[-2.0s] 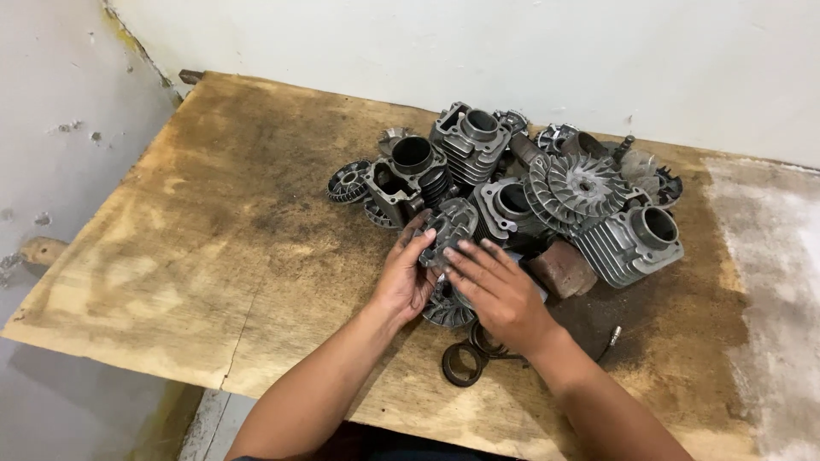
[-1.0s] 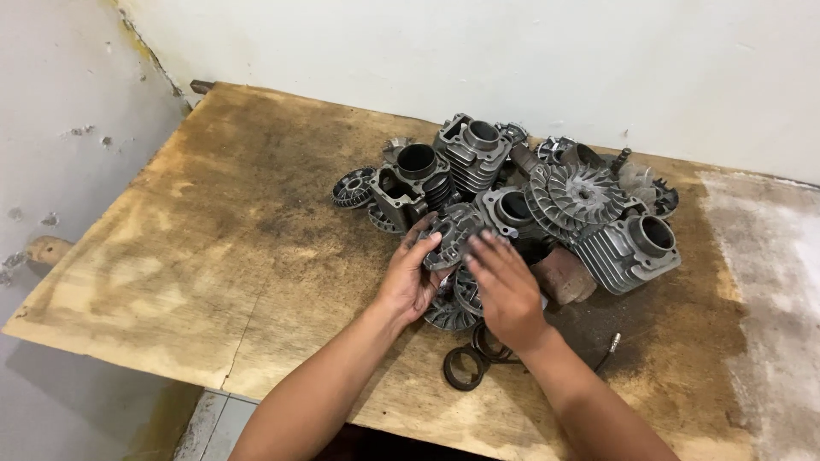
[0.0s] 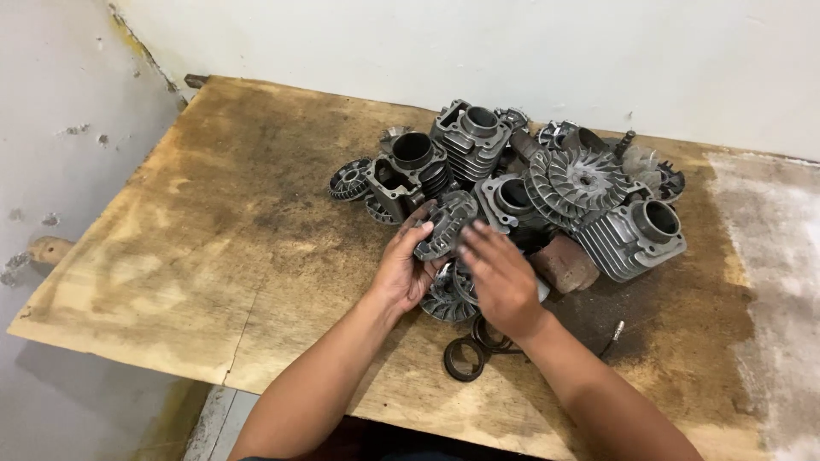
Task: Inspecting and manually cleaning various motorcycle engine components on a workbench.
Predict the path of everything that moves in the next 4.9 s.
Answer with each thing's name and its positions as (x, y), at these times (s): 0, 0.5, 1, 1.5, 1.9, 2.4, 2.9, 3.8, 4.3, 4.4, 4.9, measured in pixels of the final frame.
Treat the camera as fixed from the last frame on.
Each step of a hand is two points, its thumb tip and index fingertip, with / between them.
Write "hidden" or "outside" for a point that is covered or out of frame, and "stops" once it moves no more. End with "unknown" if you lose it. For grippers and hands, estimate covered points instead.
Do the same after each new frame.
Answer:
round ribbed metal variator pulley: (446, 225) (448, 231) (444, 237) (447, 241) (444, 243) (442, 237) (443, 240) (451, 233) stops
small piece of gray sandpaper: (466, 238) (474, 234) (465, 246) (461, 248) (467, 241) (462, 245) (466, 239) (488, 230) (486, 237) (483, 233) (489, 228)
right hand: (469, 260)/(456, 248) (477, 253)/(468, 240) (472, 265)/(458, 257) (469, 271)/(456, 264) (474, 269)/(459, 256) (463, 272)/(450, 264) (471, 263)/(458, 256) (483, 256)/(475, 237) (484, 256)/(474, 242) (488, 254)/(474, 239) (494, 249)/(479, 232)

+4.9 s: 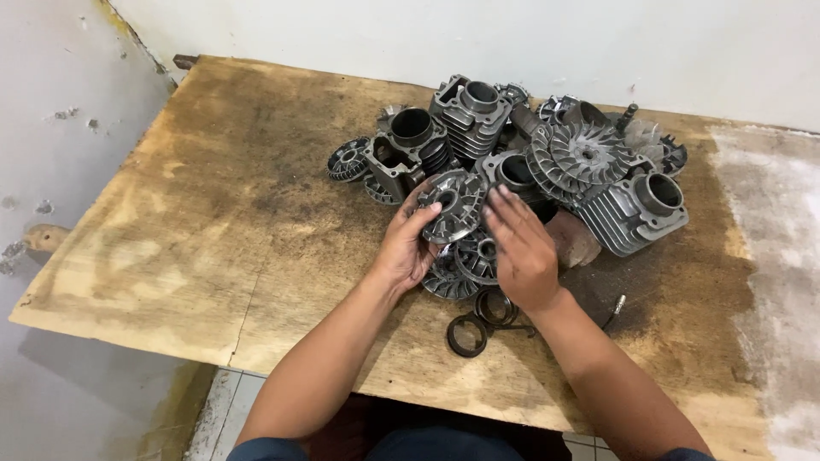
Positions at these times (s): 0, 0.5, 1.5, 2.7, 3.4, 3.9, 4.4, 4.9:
small piece of gray sandpaper: (491, 202) (498, 205) (478, 227) (492, 207) (474, 231) (486, 221) stops
left hand: (433, 210)/(429, 187) (444, 211)/(433, 185) (451, 207)/(430, 172) (450, 208)/(426, 172) (448, 207)/(423, 174) (444, 206)/(424, 174) stops
right hand: (496, 223)/(481, 206) (501, 225)/(492, 204) (481, 249)/(465, 237) (492, 233)/(479, 212) (477, 254)/(459, 244) (484, 245)/(473, 228) stops

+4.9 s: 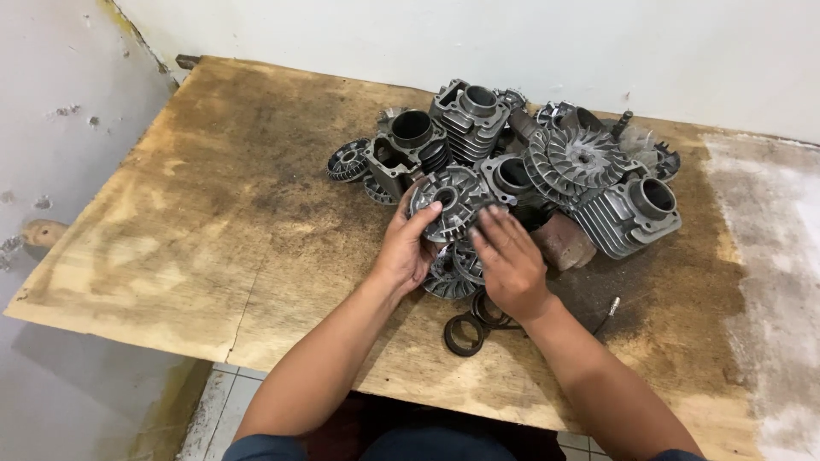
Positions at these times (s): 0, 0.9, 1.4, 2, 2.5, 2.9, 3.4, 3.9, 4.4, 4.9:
small piece of gray sandpaper: (482, 220) (474, 226) (467, 231) (451, 238) (453, 235) (468, 229) (495, 222) (501, 219) (514, 212) (513, 207)
left hand: (436, 206)/(422, 185) (437, 207)/(423, 189) (436, 206)/(422, 188) (435, 205)/(428, 192) (436, 211)/(431, 197) (438, 207)/(432, 194) (448, 213)/(424, 186) (451, 213)/(420, 174) (454, 219)/(425, 175) (456, 220)/(432, 174)
right hand: (481, 242)/(467, 229) (475, 251)/(459, 238) (465, 254)/(452, 245) (453, 261)/(435, 251) (452, 261)/(438, 251) (465, 251)/(456, 237) (478, 249)/(492, 217) (499, 240)/(496, 226) (526, 229)/(521, 219) (507, 230)/(505, 204)

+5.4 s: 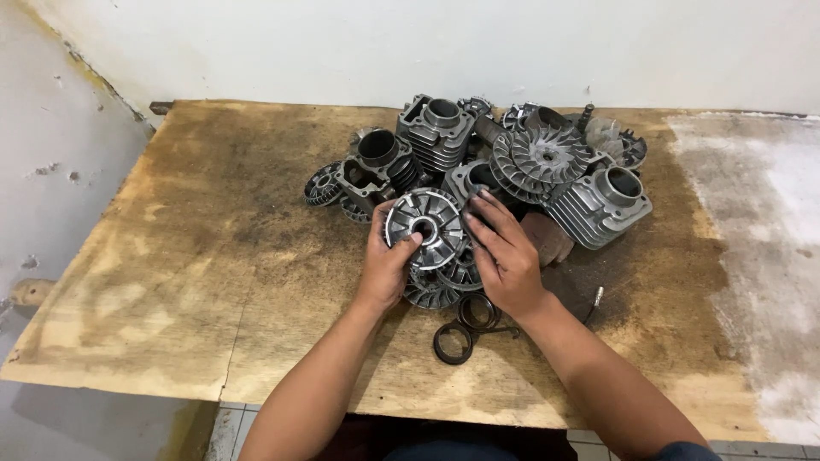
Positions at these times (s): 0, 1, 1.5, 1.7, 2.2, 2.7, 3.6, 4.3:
round ribbed metal variator pulley: (424, 228) (418, 224) (416, 234) (412, 232) (407, 235) (415, 238) (413, 228) (422, 234)
small piece of gray sandpaper: (474, 211) (468, 202) (455, 204) (457, 212) (442, 208) (445, 205) (441, 216) (448, 204)
right hand: (474, 233)/(463, 211) (467, 209)/(457, 190) (458, 205)/(449, 188) (457, 212)/(447, 200) (449, 228)/(435, 213) (455, 227)/(442, 214) (435, 234)/(428, 223) (444, 220)/(435, 204)

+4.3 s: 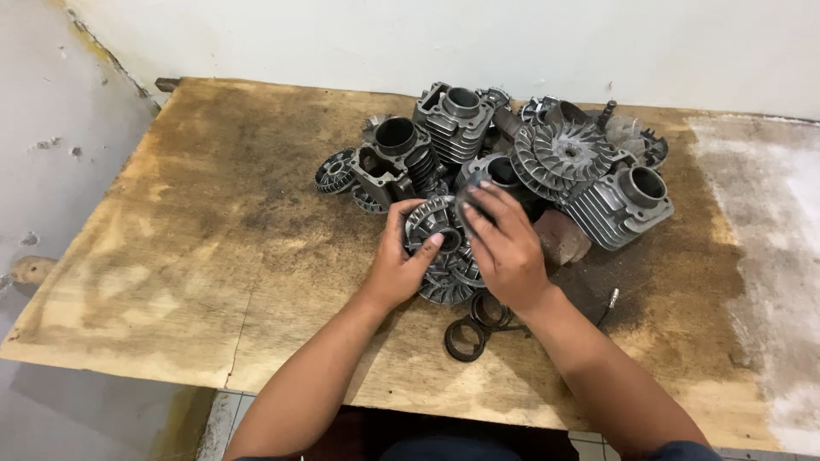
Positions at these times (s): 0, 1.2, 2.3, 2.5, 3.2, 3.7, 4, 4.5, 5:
small piece of gray sandpaper: (473, 204) (438, 246) (449, 226) (450, 237) (446, 230) (442, 235) (451, 230) (454, 220) (453, 223)
left hand: (445, 239)/(430, 207) (413, 218)/(436, 191) (401, 218)/(421, 191) (399, 216)/(417, 188) (402, 222)/(420, 196) (404, 225)/(422, 197) (401, 223)/(417, 195) (395, 221)/(412, 193) (398, 220)/(411, 191)
right hand: (467, 219)/(459, 203) (447, 270)/(427, 259) (455, 256)/(439, 239) (454, 265)/(440, 249) (449, 258)/(435, 244) (445, 264)/(430, 248) (454, 261)/(442, 243) (458, 248)/(443, 229) (459, 246)/(448, 226)

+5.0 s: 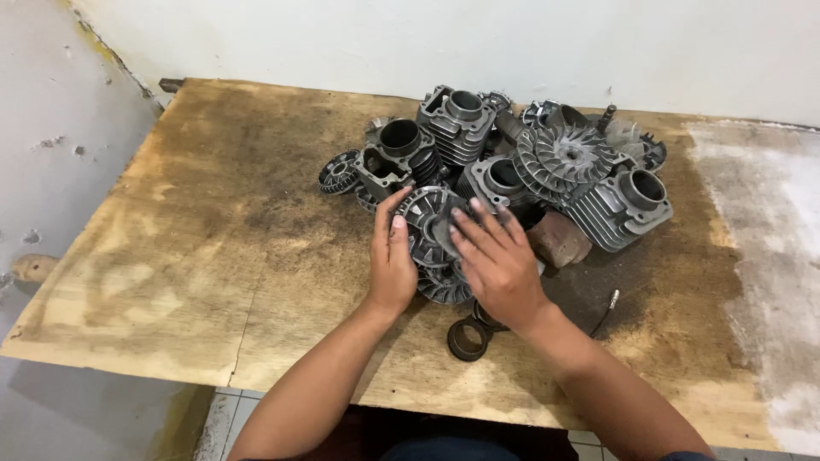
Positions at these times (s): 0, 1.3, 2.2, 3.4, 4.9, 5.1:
round ribbed metal variator pulley: (432, 227) (445, 235) (447, 236) (436, 233) (439, 242) (443, 242)
small piece of gray sandpaper: (455, 223) (458, 212) (456, 212) (461, 228) (447, 242) (451, 234)
left hand: (401, 220)/(414, 191) (411, 225)/(427, 198) (415, 227)/(431, 201) (403, 224)/(419, 196) (404, 227)/(420, 201) (412, 230)/(427, 202)
right hand: (461, 246)/(450, 226) (460, 235)/(448, 222) (458, 241)/(446, 227) (463, 256)/(449, 236) (454, 263)/(437, 248) (459, 261)/(443, 242)

